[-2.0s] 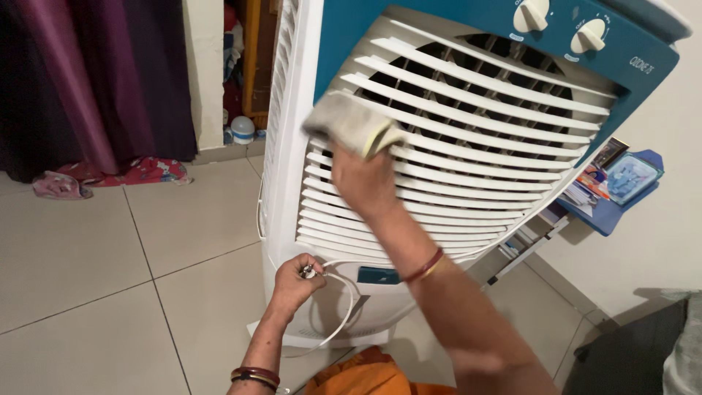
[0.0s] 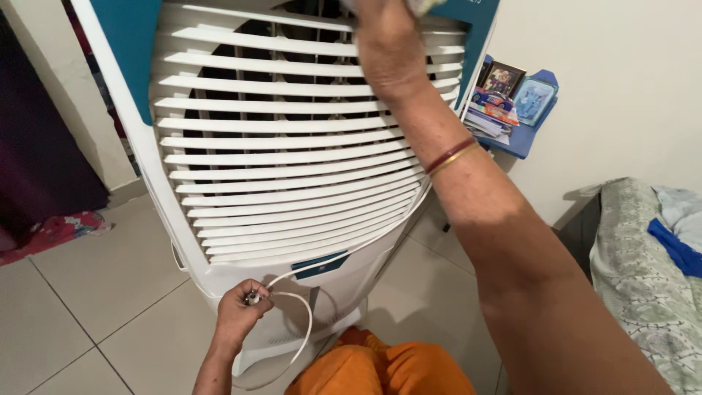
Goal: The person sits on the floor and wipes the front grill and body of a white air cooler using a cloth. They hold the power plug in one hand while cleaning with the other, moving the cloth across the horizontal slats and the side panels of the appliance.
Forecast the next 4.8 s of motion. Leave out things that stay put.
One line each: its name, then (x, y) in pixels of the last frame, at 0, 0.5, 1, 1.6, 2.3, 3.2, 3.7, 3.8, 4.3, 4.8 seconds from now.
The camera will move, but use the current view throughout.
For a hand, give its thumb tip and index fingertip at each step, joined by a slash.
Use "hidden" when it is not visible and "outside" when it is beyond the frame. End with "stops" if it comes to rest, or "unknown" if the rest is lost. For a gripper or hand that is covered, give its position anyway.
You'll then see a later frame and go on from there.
grey and pale yellow cloth: (419, 5) (489, 27) (488, 58) outside outside (309, 99) (323, 136) (352, 126) (376, 134) (348, 245)
white three-pin plug with cord: (253, 297) (251, 300) (255, 302) (257, 303) (258, 299) (258, 293) (263, 292) (260, 294) (258, 298) (295, 281)
left hand: (269, 303)/(266, 298) (270, 306)/(267, 301) (271, 307)/(268, 303) (274, 309)/(271, 304) (275, 304)/(271, 301) (276, 299)/(273, 295) (281, 297)/(277, 290) (279, 299)/(274, 291) (277, 303)/(272, 294) (313, 282)/(308, 277)
right hand: (375, 13)/outside (436, 17)/(443, 3) (463, 75)/(492, 53) (486, 1)/outside outside (315, 91)/(305, 70) (341, 134)/(325, 121) (371, 128)/(367, 126) (390, 153)/(384, 125) (354, 237)/(365, 215)

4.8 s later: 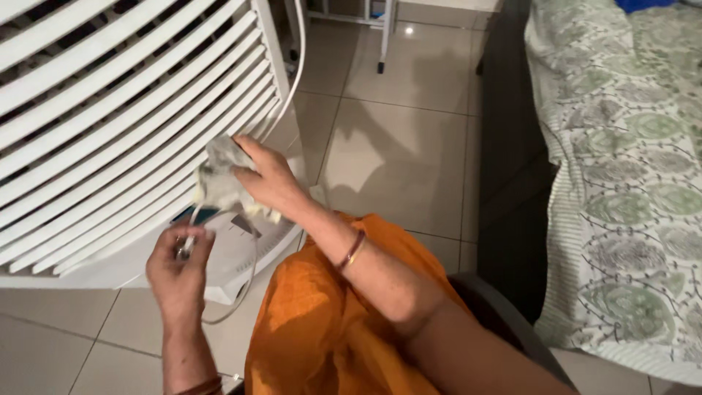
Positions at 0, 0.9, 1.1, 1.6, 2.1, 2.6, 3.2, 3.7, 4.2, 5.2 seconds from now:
grey and pale yellow cloth: (228, 178) (246, 142) (255, 129) (238, 189) (288, 220) (353, 107) outside outside (328, 170) (289, 266)
white three-pin plug with cord: (184, 248) (223, 173) (226, 153) (236, 193) (248, 241) (196, 317) (240, 288) (224, 285) (167, 295) (212, 316)
left hand: (209, 237)/(200, 235) (247, 152)/(219, 145) (247, 141)/(214, 124) (221, 202)/(202, 180) (281, 255)/(245, 189) (236, 313)/(211, 291) (269, 283)/(258, 268) (256, 281)/(243, 264) (197, 285)/(181, 273) (233, 310)/(233, 291)
right hand: (230, 166)/(231, 133) (293, 171)/(288, 142) (282, 205)/(262, 168) (292, 198)/(286, 165) (284, 224)/(262, 200) (359, 96)/(363, 81) outside outside (325, 161)/(321, 157) (273, 275)/(264, 261)

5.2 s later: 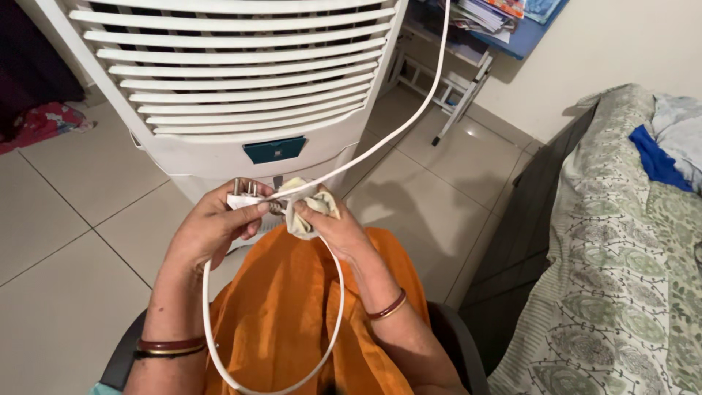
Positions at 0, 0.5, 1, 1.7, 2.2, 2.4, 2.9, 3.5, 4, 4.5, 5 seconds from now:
grey and pale yellow cloth: (308, 206) (327, 222) (329, 200) (327, 203) (375, 107) (355, 116) (389, 104) (343, 172) (346, 174) (340, 177) (232, 195)
white three-pin plug with cord: (247, 200) (186, 140) (282, 185) (244, 181) (188, 179) (182, 185) (169, 183) (187, 182) (192, 166) (184, 170) (131, 183)
left hand: (264, 203)/(268, 193) (210, 141)/(210, 139) (294, 196)/(294, 171) (271, 187)/(261, 168) (219, 184)/(208, 165) (215, 185)/(202, 168) (196, 183)/(182, 168) (210, 187)/(200, 174) (213, 171)/(206, 156) (205, 178)/(199, 160) (144, 197)/(147, 173)
right hand: (296, 204)/(292, 194) (314, 230)/(314, 217) (322, 212)/(328, 172) (321, 208)/(320, 183) (379, 117)/(382, 96) (358, 126)/(358, 107) (388, 112)/(397, 103) (340, 171)/(350, 167) (350, 167)/(358, 165) (342, 169)/(351, 162) (242, 193)/(240, 190)

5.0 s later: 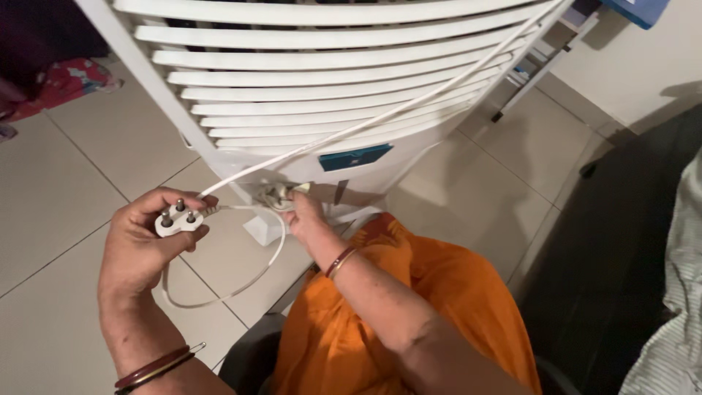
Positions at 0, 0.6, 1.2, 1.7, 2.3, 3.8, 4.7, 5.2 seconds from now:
grey and pale yellow cloth: (276, 194) (296, 202) (356, 196) (372, 156) (428, 131) hidden (441, 225) (475, 253)
white three-pin plug with cord: (179, 219) (173, 219) (254, 214) (247, 207) (238, 204) (253, 201) (384, 229) (417, 256)
left hand: (193, 234)/(197, 207) (193, 232)/(192, 206) (276, 221)/(272, 198) (268, 216)/(260, 194) (256, 214)/(252, 191) (271, 212)/(264, 184) (390, 237)/(390, 216) (430, 253)/(430, 249)
right hand: (288, 192)/(285, 187) (305, 193)/(301, 193) (365, 184)/(369, 177) (366, 156)/(379, 145) (432, 136)/(448, 115) unknown

